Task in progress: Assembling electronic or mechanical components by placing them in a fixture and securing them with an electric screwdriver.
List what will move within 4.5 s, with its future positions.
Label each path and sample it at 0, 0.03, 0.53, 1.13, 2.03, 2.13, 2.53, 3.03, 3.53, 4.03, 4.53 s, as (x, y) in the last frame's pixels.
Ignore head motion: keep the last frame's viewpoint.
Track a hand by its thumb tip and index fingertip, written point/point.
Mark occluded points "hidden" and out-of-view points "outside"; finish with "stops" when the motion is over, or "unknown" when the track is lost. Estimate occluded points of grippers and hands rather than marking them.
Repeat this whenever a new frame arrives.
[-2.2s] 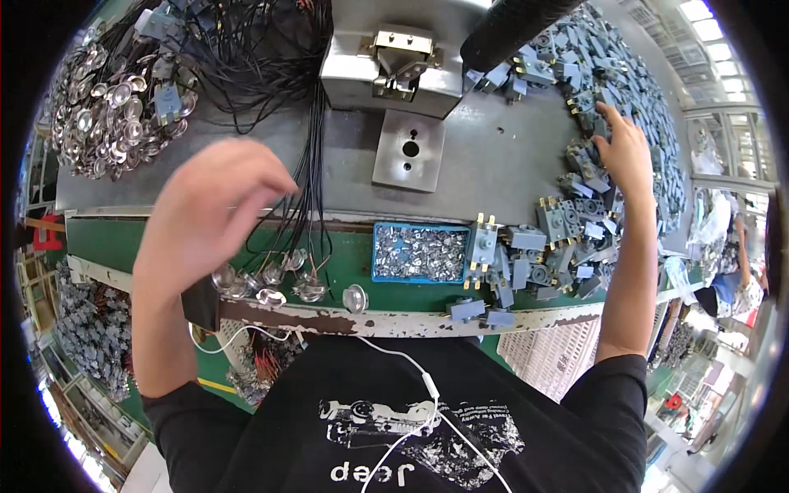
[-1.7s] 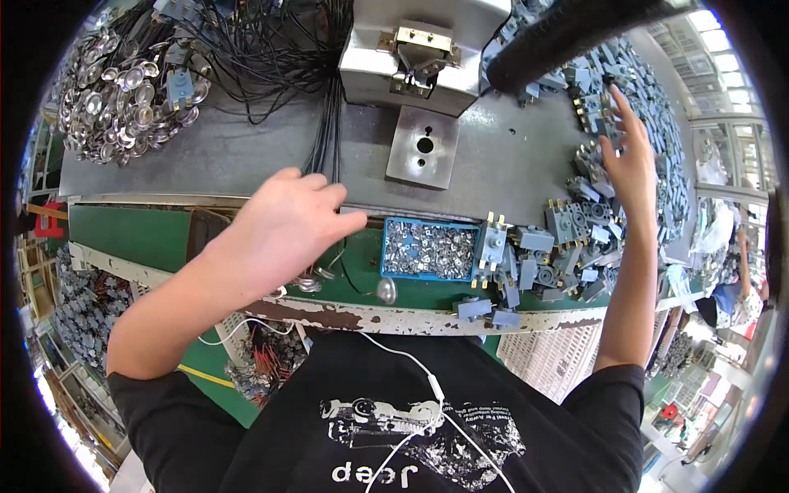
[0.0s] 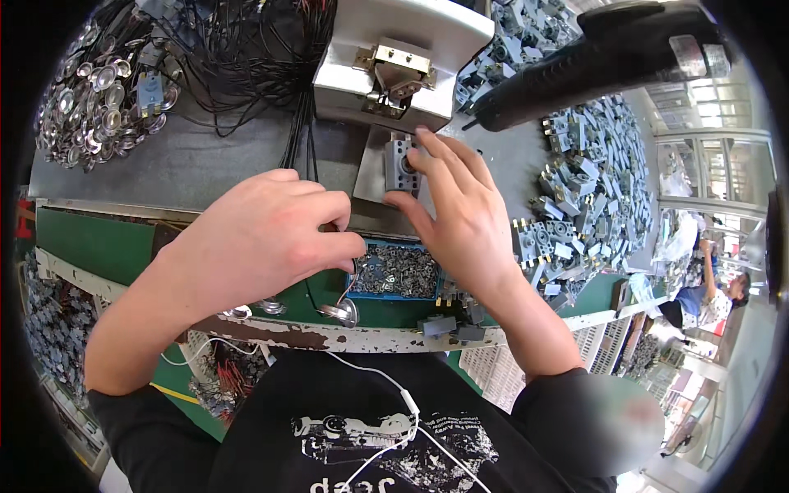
round metal capsule with black lead: hidden hidden hidden (451, 235) (426, 191) (429, 184) (455, 161) (419, 209) (420, 212) (385, 238) (389, 214)
left hand: (336, 268)/(347, 253) (337, 267)/(348, 253) (331, 251)/(349, 230) (335, 196)/(348, 187) (351, 195)/(362, 171) (352, 196)/(364, 171) (388, 220)/(380, 209) (346, 221)/(352, 210) (362, 211)/(378, 206) (353, 258)/(366, 247) (360, 235)/(374, 211)
right hand: (392, 199)/(404, 156) (392, 195)/(408, 152) (364, 334)/(357, 265) (425, 246)/(412, 224) (433, 187)/(391, 160) (434, 182)/(398, 148) (457, 172)/(449, 137) (415, 232)/(402, 191) (425, 217)/(404, 187) (385, 234)/(382, 225) (394, 217)/(390, 205)

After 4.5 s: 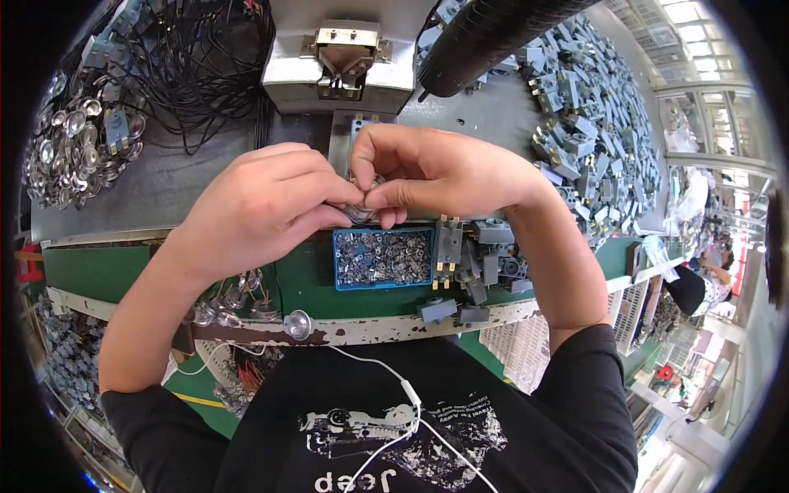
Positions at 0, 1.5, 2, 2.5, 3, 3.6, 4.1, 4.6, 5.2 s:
black electric screwdriver: (493, 35) (555, 34) outside outside outside outside (428, 40) (535, 12) outside
round metal capsule with black lead: (362, 201) (367, 147) (363, 151) (369, 146) (367, 148) (368, 146) stops
left hand: (337, 227)/(345, 200) (357, 177)/(347, 154) (360, 177)/(354, 152) (363, 176)/(356, 151) (364, 177)/(352, 153) (361, 173)/(350, 147) (357, 177)/(352, 144) (378, 273)/(376, 272) (386, 271)/(396, 264)

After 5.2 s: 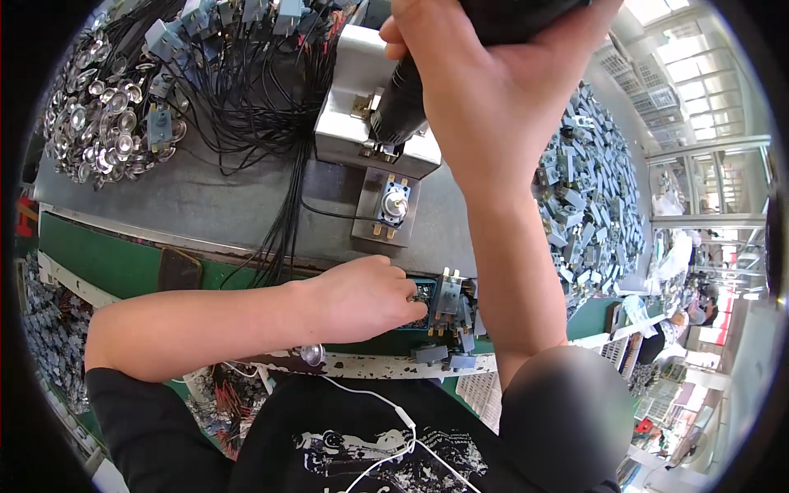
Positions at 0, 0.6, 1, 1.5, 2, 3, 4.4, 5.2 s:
black electric screwdriver: (475, 31) (572, 86) (559, 122) (585, 163) (583, 157) (548, 139) (532, 78) (532, 78)
blue-grey thermostat housing: hidden hidden hidden hidden hidden hidden (444, 235) (397, 208)
round metal capsule with black lead: (394, 202) (394, 202) (394, 202) (387, 212) (383, 207) (380, 216) hidden hidden
round metal capsule with black lead: (312, 354) (312, 354) (312, 354) (312, 354) (312, 354) (312, 354) (312, 354) (421, 301)
left hand: (388, 316)/(397, 311) (390, 326)/(394, 320) (372, 252)/(379, 245) (382, 228)/(375, 204) (383, 223)/(384, 193) (383, 238)/(392, 193) (276, 318)/(281, 309) (330, 332)/(348, 328)
right hand: outside (457, 38)/(564, 14) (501, 92)/(579, 70) (477, 131)/(548, 98) (441, 127)/(507, 82) (377, 147)/(413, 103) (473, 240)/(444, 193) (393, 234)/(397, 185)

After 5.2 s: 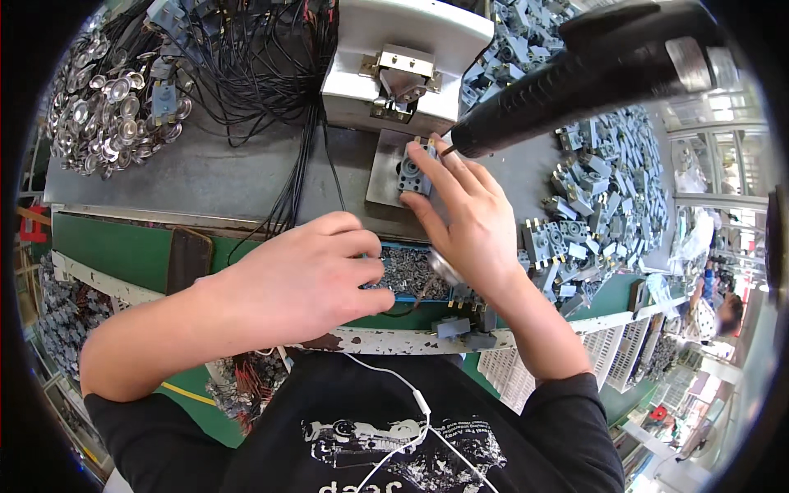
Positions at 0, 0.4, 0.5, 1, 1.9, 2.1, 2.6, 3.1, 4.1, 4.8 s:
round metal capsule with black lead: (444, 267) (467, 257) (464, 257) (493, 258) (440, 209) (434, 203) (455, 200) (460, 230) (404, 249) (415, 168)
left hand: (347, 303)/(366, 299) (360, 301)/(379, 298) (357, 304)/(377, 298) (332, 227)/(344, 220) (366, 220)/(378, 203) (376, 219)/(379, 204) (391, 223)/(382, 209) (371, 218)/(403, 213) (368, 269)/(378, 254) (390, 192)/(396, 169)
right hand: (413, 198)/(416, 146) (412, 188)/(416, 141) (404, 198)/(408, 148) (445, 305)/(414, 280) (440, 201)/(409, 172) (438, 199)/(408, 168) (487, 180)/(447, 161) (447, 256)/(439, 198) (399, 260)/(385, 235) unknown

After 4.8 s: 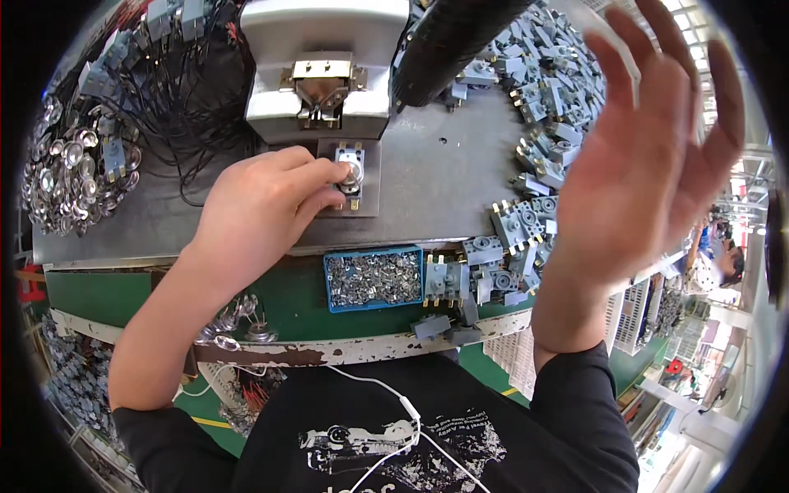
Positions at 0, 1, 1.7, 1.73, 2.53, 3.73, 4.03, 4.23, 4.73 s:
black electric screwdriver: (450, 43) outside outside outside (411, 5) (344, 108) (414, 101) (476, 54) outside
left hand: (336, 202)/(338, 177) (343, 202)/(335, 181) (345, 204)/(338, 181) (346, 204)/(338, 181) (338, 198)/(334, 179) (335, 199)/(332, 171) (354, 289)/(359, 280) (361, 296)/(363, 292) (376, 293)/(380, 287)

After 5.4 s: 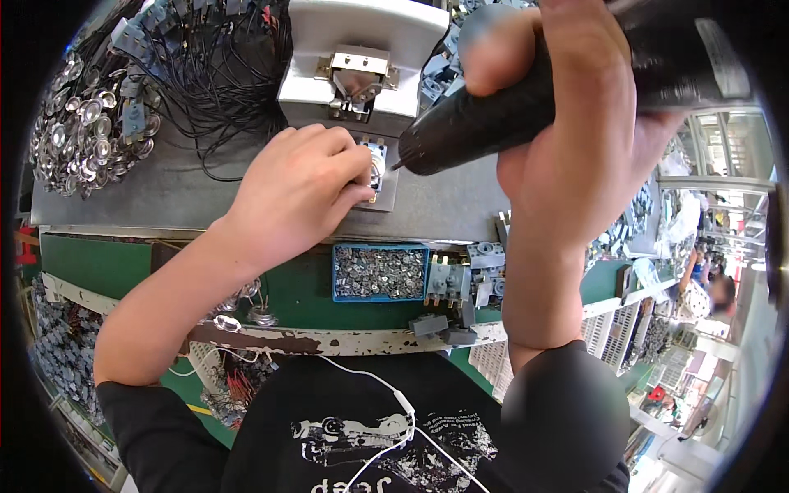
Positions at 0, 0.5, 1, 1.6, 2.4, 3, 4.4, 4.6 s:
black electric screwdriver: (573, 84) (552, 68) (536, 57) (568, 90) (573, 96) (567, 101) (571, 24) (571, 24)
left hand: (362, 193)/(352, 183) (360, 192)/(361, 155) (360, 191)/(367, 145) (361, 195)/(369, 146) (362, 194)/(370, 145) (362, 194)/(373, 150) unknown
right hand: outside (415, 3)/outside (426, 17)/outside (483, 58)/outside (489, 24)/outside (455, 26)/outside (551, 192)/(548, 162) (559, 199)/(556, 174)

